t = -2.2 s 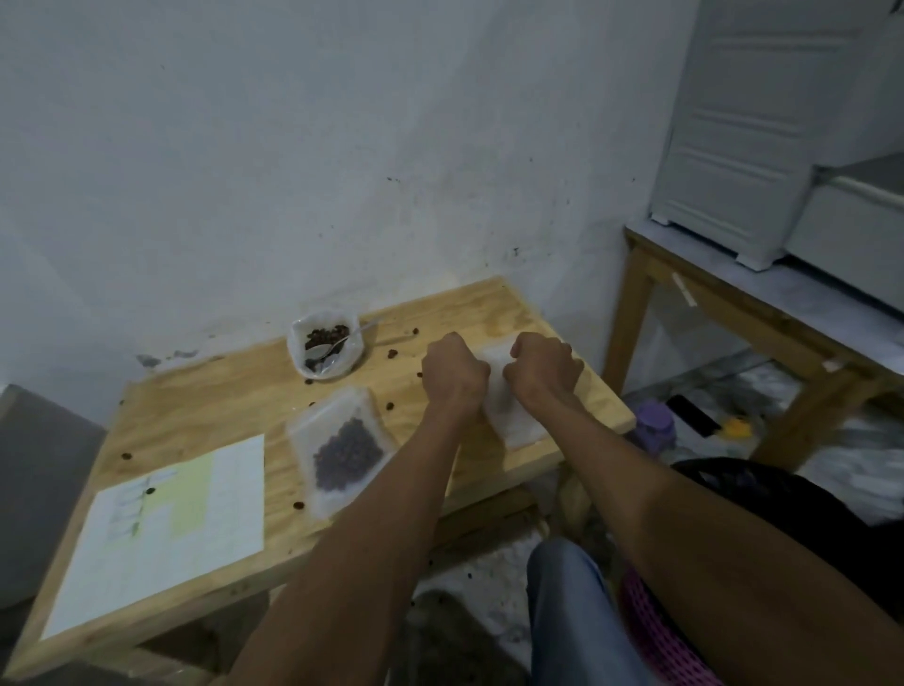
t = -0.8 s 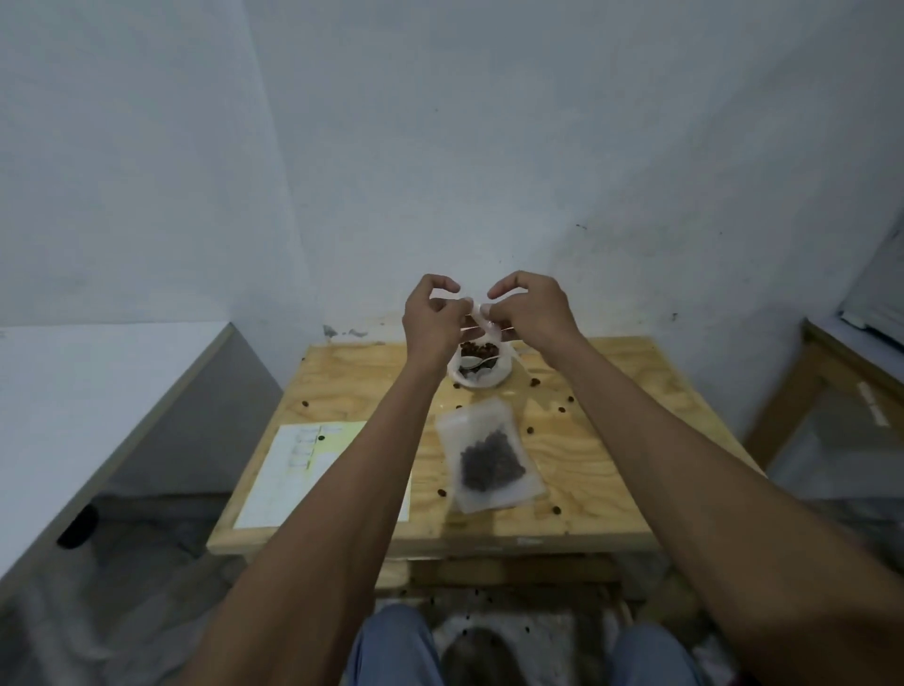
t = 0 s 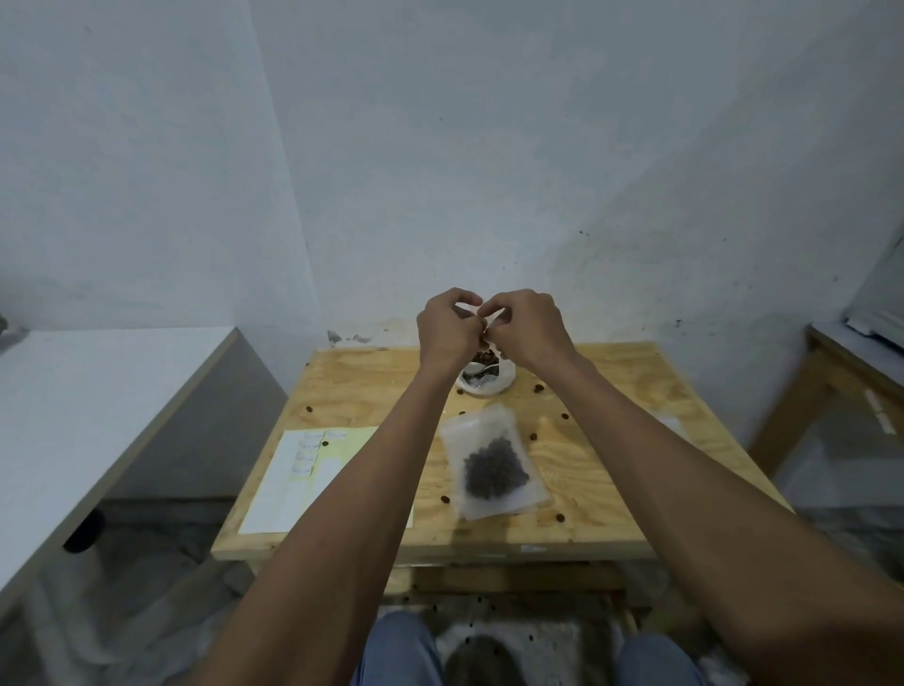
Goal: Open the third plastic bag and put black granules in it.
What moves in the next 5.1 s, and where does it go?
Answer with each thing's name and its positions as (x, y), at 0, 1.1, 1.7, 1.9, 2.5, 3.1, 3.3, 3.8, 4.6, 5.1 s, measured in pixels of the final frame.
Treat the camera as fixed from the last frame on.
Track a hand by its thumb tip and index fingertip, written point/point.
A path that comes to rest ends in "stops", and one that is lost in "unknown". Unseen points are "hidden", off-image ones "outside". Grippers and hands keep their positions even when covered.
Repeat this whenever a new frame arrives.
translucent zip plastic bag: (480, 328) (468, 313) (447, 374) (452, 380) (458, 381) (471, 364) (467, 372) (463, 368) (469, 376) (468, 372)
metal spoon: (490, 368) (490, 368) (497, 365) (504, 356) (510, 343) (523, 363) (522, 364) (524, 337) (521, 354) (521, 365)
left hand: (468, 332)/(478, 311) (502, 333)/(449, 255) (489, 369)/(451, 338) (491, 373)/(457, 352) (497, 371)/(464, 360) (509, 361)/(469, 329) (500, 373)/(463, 336) (501, 383)/(449, 342) (509, 370)/(467, 348) (511, 367)/(466, 334)
right hand: (493, 326)/(481, 316) (497, 304)/(477, 292) (510, 359)/(512, 361) (508, 347)/(507, 355) (519, 339)/(514, 337) (529, 362)/(526, 359) (535, 362)/(531, 363) (543, 336)/(538, 337) (531, 355)/(526, 351) (537, 363)/(532, 363)

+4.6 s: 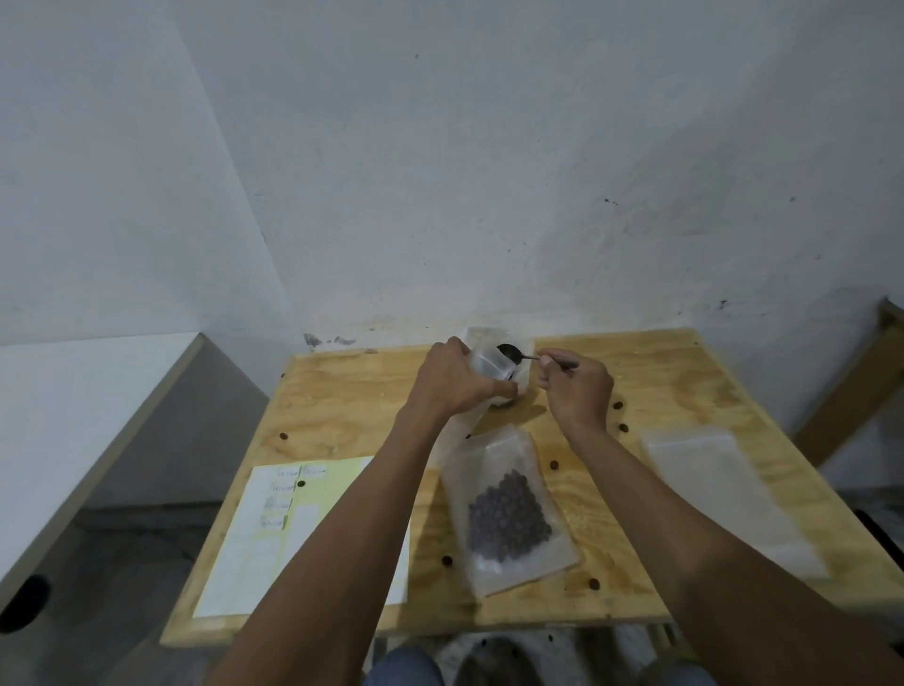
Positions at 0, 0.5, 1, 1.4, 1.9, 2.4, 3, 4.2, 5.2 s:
translucent zip plastic bag: (472, 390) (472, 385) (471, 378) (460, 383) (469, 402) (465, 384) (445, 365) (484, 374) (475, 396)
metal spoon: (534, 358) (535, 370) (537, 338) (531, 347) (532, 375) (539, 335) (532, 327) (541, 382) (541, 382)
left hand: (520, 384)/(468, 353) (523, 380)/(465, 335) (512, 391)/(448, 345) (508, 384)/(446, 349) (522, 377)/(462, 343) (508, 393)/(446, 349) (492, 371)/(420, 321) (448, 306)/(457, 294) (441, 354)/(453, 343)
right hand: (546, 359)/(540, 354) (554, 368)/(547, 368) (560, 334)/(552, 337) (553, 335)/(544, 341) (542, 374)/(536, 371) (564, 333)/(555, 334) (562, 320)/(553, 323) (503, 304)/(493, 297) (507, 339)/(494, 323)

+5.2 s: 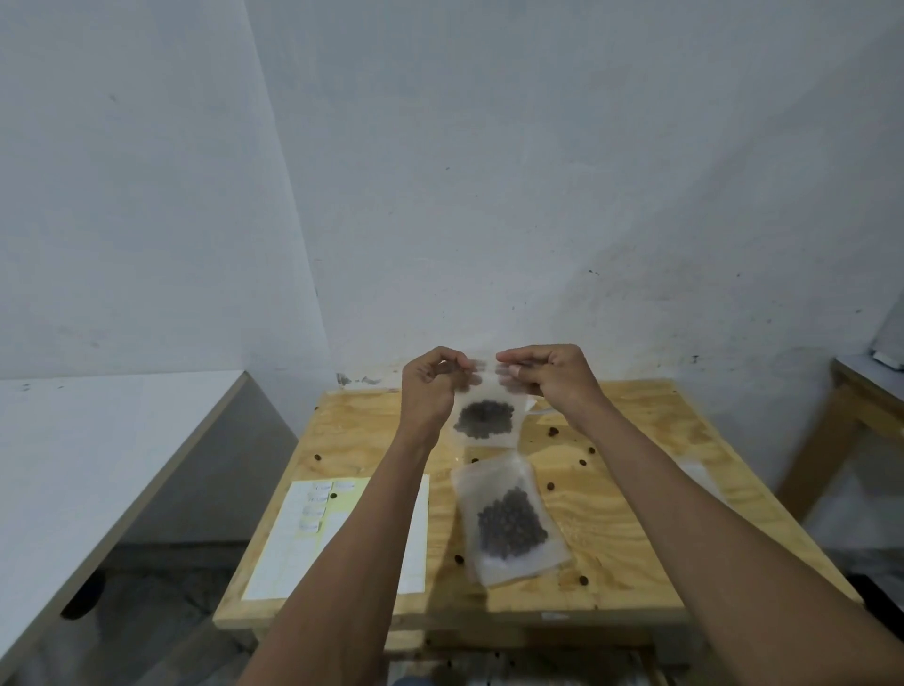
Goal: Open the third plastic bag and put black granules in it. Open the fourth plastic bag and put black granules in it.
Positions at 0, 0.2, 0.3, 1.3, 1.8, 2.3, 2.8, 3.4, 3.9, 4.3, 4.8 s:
translucent zip plastic bag: (487, 407) (491, 413) (496, 420) (506, 512) stops
translucent zip plastic bag: (698, 478) (698, 478) (698, 478) (698, 478) (739, 535) (740, 475) (569, 426) (525, 413) (512, 417) (510, 413) (509, 389)
left hand: (459, 384)/(469, 374) (459, 376)/(471, 368) (461, 382)/(475, 371) (612, 441)/(593, 436) (666, 476)/(647, 461) (643, 406)/(620, 399) (541, 364)/(528, 347) (497, 364)/(505, 355) (492, 375)/(501, 357) (492, 376)/(506, 354) (504, 363)/(500, 352)
right hand: (511, 373)/(501, 360) (515, 361)/(514, 353) (518, 364)/(515, 358) (640, 443)/(638, 433) (709, 478)/(713, 468) (715, 409)/(744, 398) (578, 374)/(574, 349) (524, 370)/(528, 356) (517, 370)/(504, 357) (518, 378)/(505, 356) (542, 354)/(519, 327)

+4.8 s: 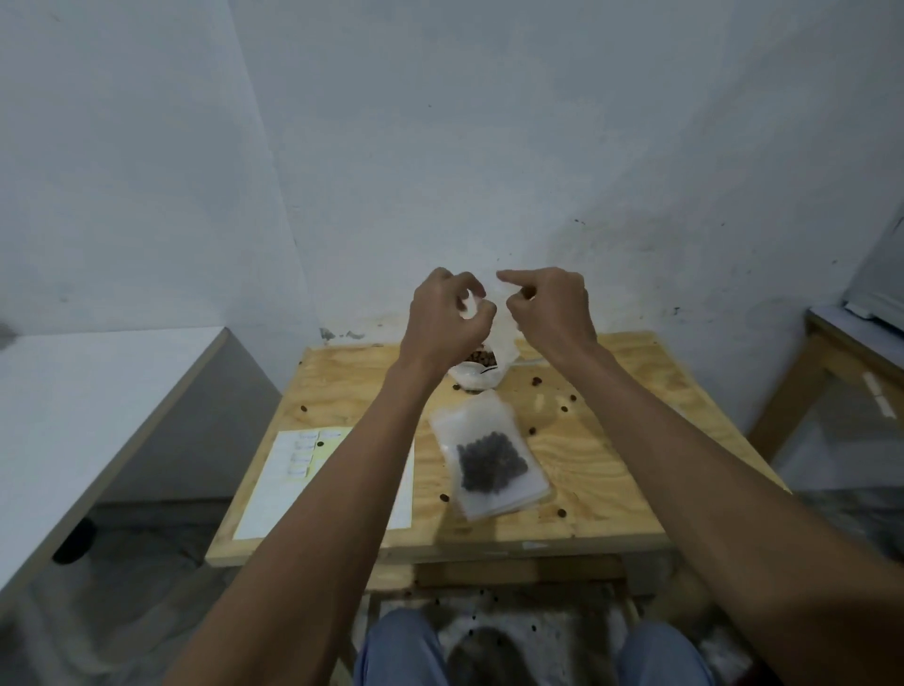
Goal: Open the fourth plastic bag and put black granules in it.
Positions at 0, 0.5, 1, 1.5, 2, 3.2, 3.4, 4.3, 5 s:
translucent zip plastic bag: (492, 322) (461, 329) (437, 377) (442, 378) (445, 366) (440, 368) (436, 371) (447, 364) (444, 369)
metal spoon: hidden hidden (510, 365) (508, 348) (515, 346) (498, 330) (498, 329) (514, 349) (503, 323)
left hand: (487, 308)/(484, 297) (497, 329)/(445, 267) (479, 347)/(446, 327) (486, 353)/(456, 359) (486, 340)/(465, 330) (479, 363)/(438, 329) (473, 360)/(438, 337) (482, 359)/(451, 326) (480, 361)/(441, 328)
right hand: (526, 299)/(503, 272) (506, 298)/(502, 305) (516, 358)/(521, 361) (509, 344)/(501, 352) (525, 348)/(521, 346) (512, 322)/(504, 326) (514, 323)/(507, 328) (530, 353)/(522, 350) (523, 315)/(513, 320)

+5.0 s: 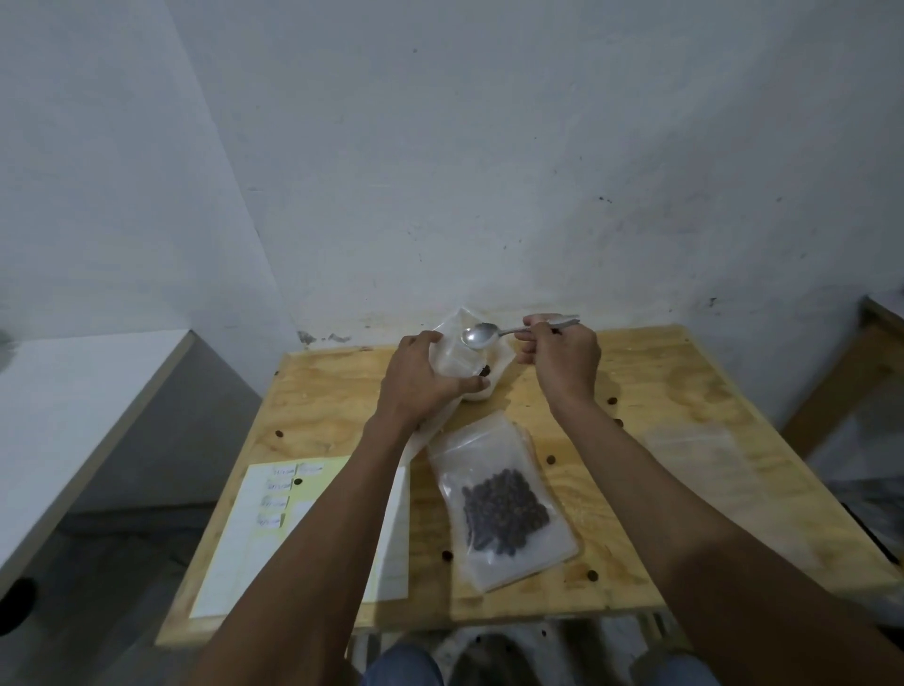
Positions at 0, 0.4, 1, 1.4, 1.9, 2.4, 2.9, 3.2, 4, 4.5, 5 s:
translucent zip plastic bag: (444, 388) (441, 389) (453, 382) (453, 387) (419, 376) (430, 375) (472, 374) (479, 408) (486, 422) (496, 495) (500, 515)
metal spoon: (514, 331) (517, 367) (534, 355) (531, 327) (520, 348) (522, 368) stops
left hand: (486, 378)/(439, 334) (487, 347)/(450, 323) (493, 370)/(456, 330) (491, 378)/(441, 330) (462, 353)/(401, 312) (477, 344)/(408, 300) (458, 294)/(428, 259) (466, 307)/(461, 299) (436, 325)/(450, 311) (437, 417)/(444, 401) (457, 447)/(444, 423)
right hand: (538, 321)/(526, 326) (532, 360)/(524, 365) (552, 360)/(542, 355) (555, 324)/(545, 325) (542, 341)/(532, 347) (526, 325)/(573, 322) (512, 290)/(506, 285) (485, 305)/(485, 295) (504, 317)/(490, 291) (488, 401)/(480, 388) (483, 432)/(486, 420)

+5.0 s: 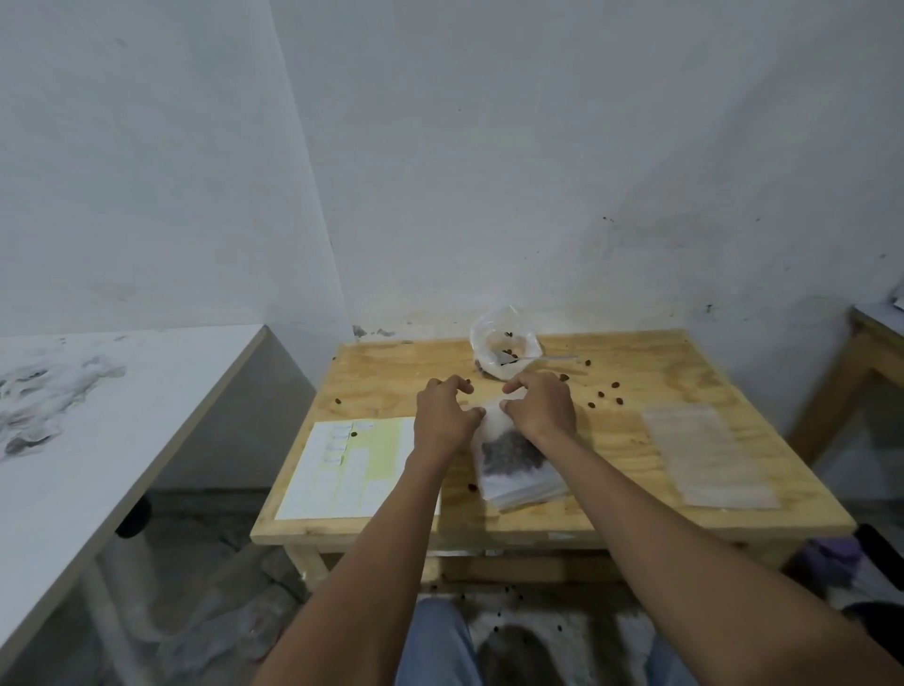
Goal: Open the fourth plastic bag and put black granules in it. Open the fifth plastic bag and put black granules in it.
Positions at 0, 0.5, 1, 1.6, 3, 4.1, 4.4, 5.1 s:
translucent zip plastic bag: (706, 454) (706, 454) (707, 459) (695, 399) (573, 349) (556, 322) (546, 280) (471, 352)
left hand: (481, 409)/(471, 392) (582, 374)/(576, 369) (669, 414)/(651, 413) (641, 373)/(652, 351) (549, 320)/(559, 302) (551, 302)/(552, 295) (571, 294)/(536, 239) (520, 343)/(482, 304)
right hand: (503, 399)/(505, 391) (621, 364)/(609, 362) (713, 417)/(719, 419) (707, 352)/(704, 347) (580, 314)/(560, 310) (598, 289)/(575, 270) (570, 255)/(547, 233) (557, 360)/(558, 357)

